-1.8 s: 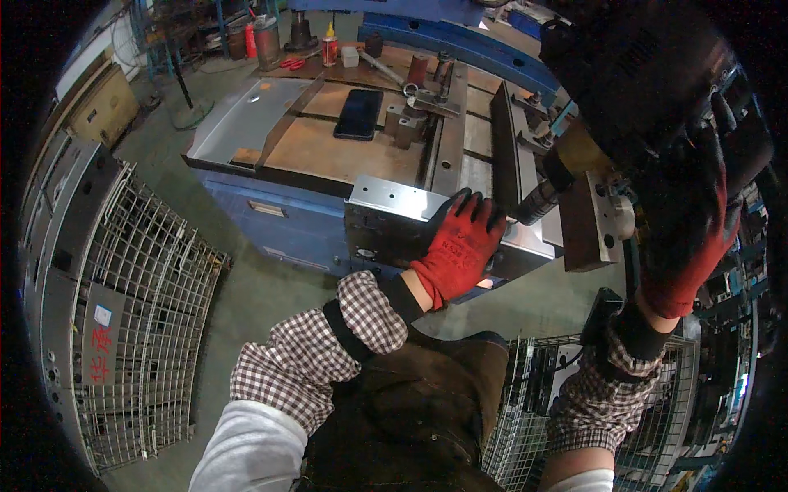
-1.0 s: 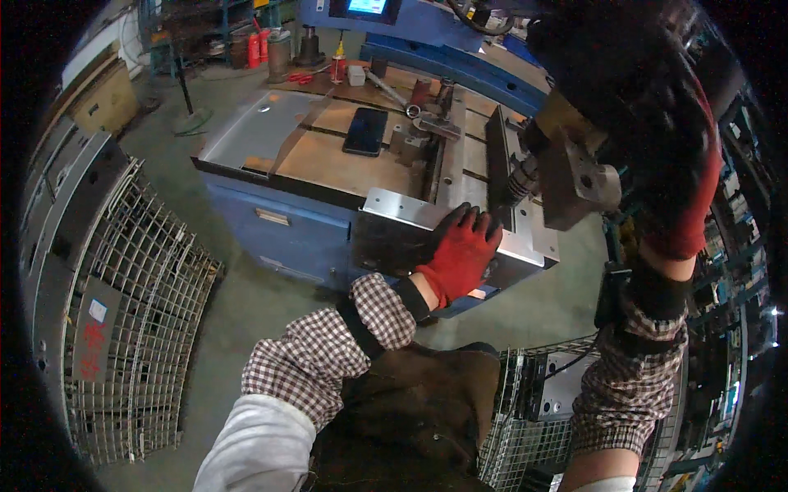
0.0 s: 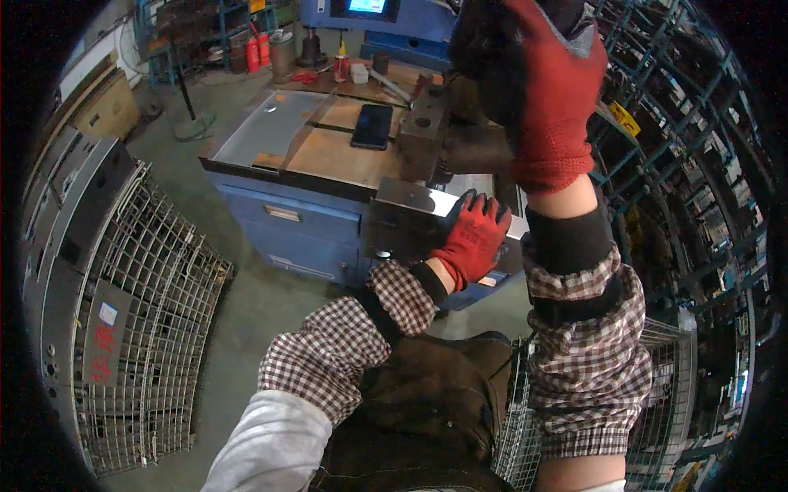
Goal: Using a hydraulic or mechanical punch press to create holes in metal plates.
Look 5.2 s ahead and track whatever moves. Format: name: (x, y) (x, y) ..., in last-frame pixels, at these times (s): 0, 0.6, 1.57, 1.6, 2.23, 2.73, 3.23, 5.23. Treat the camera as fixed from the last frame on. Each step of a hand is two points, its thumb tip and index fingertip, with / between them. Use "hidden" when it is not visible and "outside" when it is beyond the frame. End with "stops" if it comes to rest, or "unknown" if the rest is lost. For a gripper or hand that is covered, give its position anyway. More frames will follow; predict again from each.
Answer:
black tapping machine head with steel weights: (483, 92) (483, 103) (451, 104) (450, 104) (451, 104) (451, 114) (451, 119) hidden
right hand: outside (497, 15)/(508, 5) outside outside (462, 5)/outside (461, 9)/outside (442, 19)/(448, 6) unknown

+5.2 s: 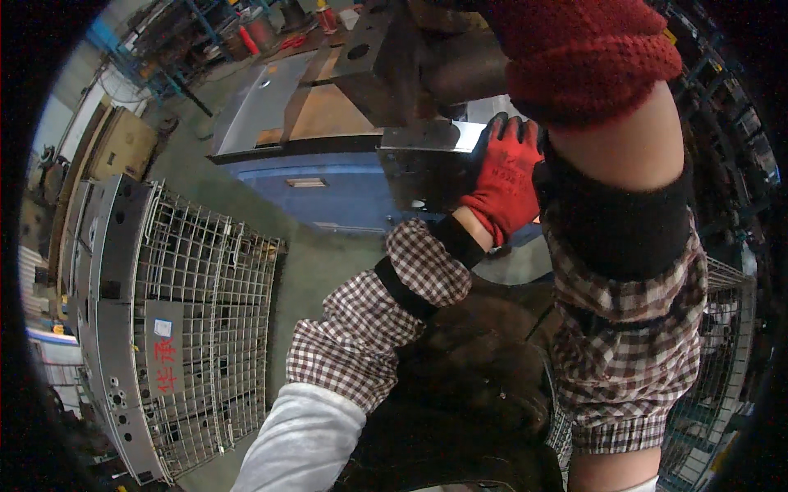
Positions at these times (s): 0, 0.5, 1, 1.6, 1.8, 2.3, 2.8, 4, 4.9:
bent metal plate with holes: (465, 166) (458, 166) (470, 167) (471, 163) (477, 166) (470, 164) (471, 169) hidden (495, 167)
black tapping machine head with steel weights: hidden (432, 27) (447, 23) (444, 4) (453, 7) outside outside (427, 30) (460, 40)
left hand: (544, 178)/(536, 141) (543, 183)/(543, 133) (543, 162)/(539, 129) (553, 153)/(545, 121) (550, 149)/(541, 120) (546, 176)/(542, 134) (547, 193)/(546, 134) unknown

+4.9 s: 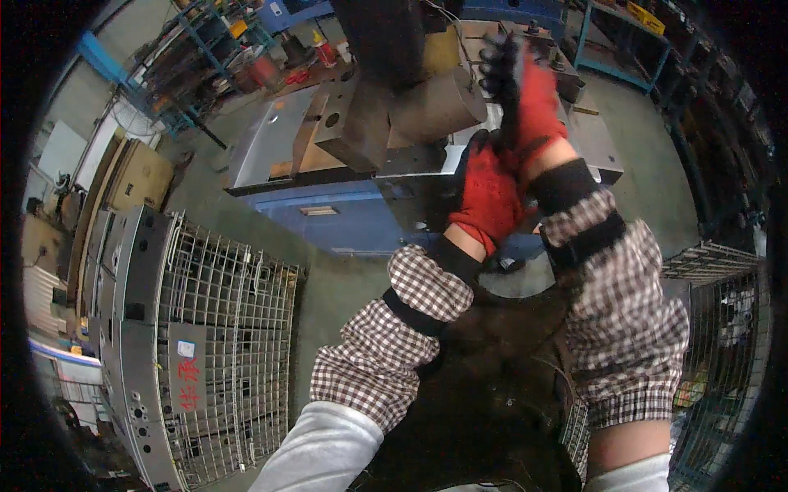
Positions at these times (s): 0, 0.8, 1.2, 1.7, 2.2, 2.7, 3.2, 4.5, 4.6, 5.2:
bent metal plate with holes: (456, 182) (440, 184) (432, 185) (427, 185) (434, 182) (433, 182) (494, 185) (463, 180) (440, 177) (462, 184)
black tapping machine head with steel weights: (406, 68) (347, 71) (339, 72) (341, 70) (346, 58) outside outside stops

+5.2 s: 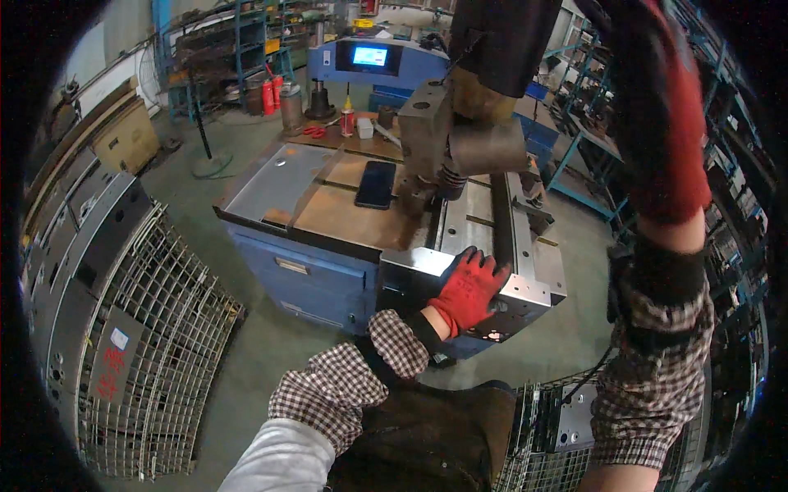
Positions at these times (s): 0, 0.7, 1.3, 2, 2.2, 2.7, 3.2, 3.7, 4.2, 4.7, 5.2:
bent metal plate with holes: (458, 290) (452, 288) (443, 289) (430, 286) (438, 288) (435, 287) (434, 289) (433, 287) (435, 287) (438, 289) (454, 290)
black tapping machine head with steel weights: (486, 92) (479, 113) (451, 169) (436, 174) (444, 181) (441, 191) (440, 191) (444, 193) (441, 194) (438, 199) (442, 179)
left hand: (491, 310)/(503, 264) (489, 309)/(500, 264) (486, 305)/(496, 263) (479, 304)/(487, 262) (488, 307)/(497, 266) (487, 308)/(486, 277) (486, 300)/(486, 266) (483, 298)/(482, 267) (494, 302)/(493, 261) (500, 290)/(501, 259) (494, 307)/(500, 265)
right hand: (600, 32)/outside outside (454, 92)/(452, 56) (442, 83)/(432, 56) (451, 111)/(447, 83) (430, 123)/(431, 82) (428, 124)/(430, 86) (433, 133)/(431, 88) (429, 137)/(441, 93) (455, 139)/(481, 86) (541, 192)/(537, 177)

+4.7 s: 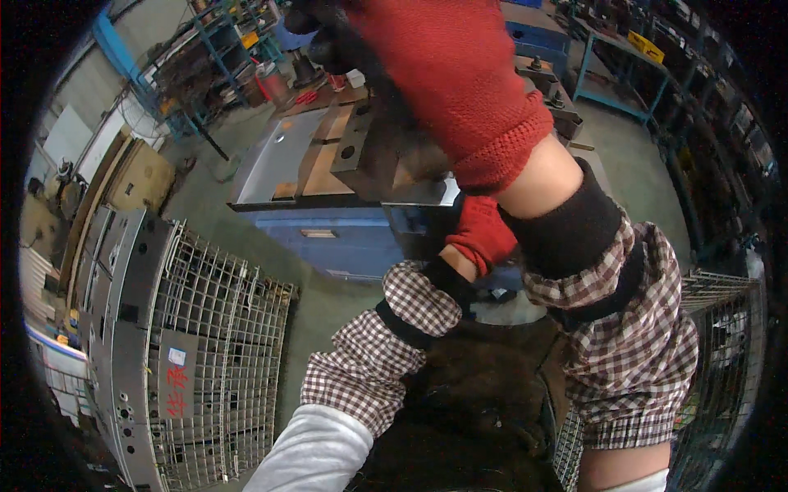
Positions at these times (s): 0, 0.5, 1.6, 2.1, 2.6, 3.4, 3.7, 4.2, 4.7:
bent metal plate with holes: (456, 221) (476, 218) (491, 220) (458, 223) (453, 220) (453, 219) (453, 220) (447, 218) (468, 223)
black tapping machine head with steel weights: (396, 111) (414, 91) (414, 91) (414, 91) (412, 83) (420, 80) (414, 75) (410, 76) (451, 34)
left hand: (528, 209)/(523, 172) (527, 232)/(524, 179) (518, 201)/(517, 169) (525, 224)/(522, 176) (522, 228)/(523, 182) (521, 227)/(518, 186) (522, 225)/(517, 183) (518, 223)/(511, 177) (515, 229)/(508, 178)
right hand: (285, 13)/outside (536, 69)/(527, 54) (481, 123)/(481, 123) (509, 36)/outside (361, 21)/outside (365, 24)/(322, 6) (348, 18)/outside (345, 15)/outside outside

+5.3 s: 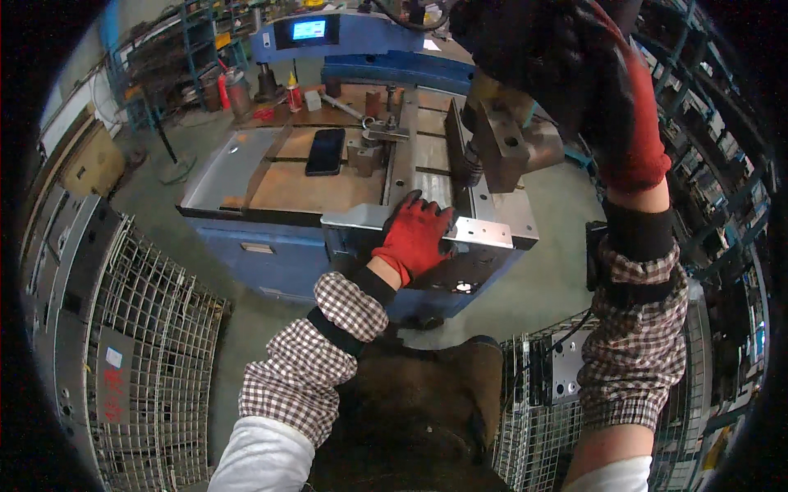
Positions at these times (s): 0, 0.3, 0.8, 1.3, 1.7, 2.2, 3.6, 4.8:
black tapping machine head with steel weights: (511, 86) (520, 95) (517, 122) (518, 133) (522, 137) (525, 139) (522, 157) (515, 156)
right hand: (598, 37)/outside (582, 67)/(573, 18) (595, 94)/(578, 58) (597, 99)/(580, 67) (603, 108)/(591, 71) (584, 121)/(605, 78) (597, 119)/(604, 58) (501, 217)/(495, 215)

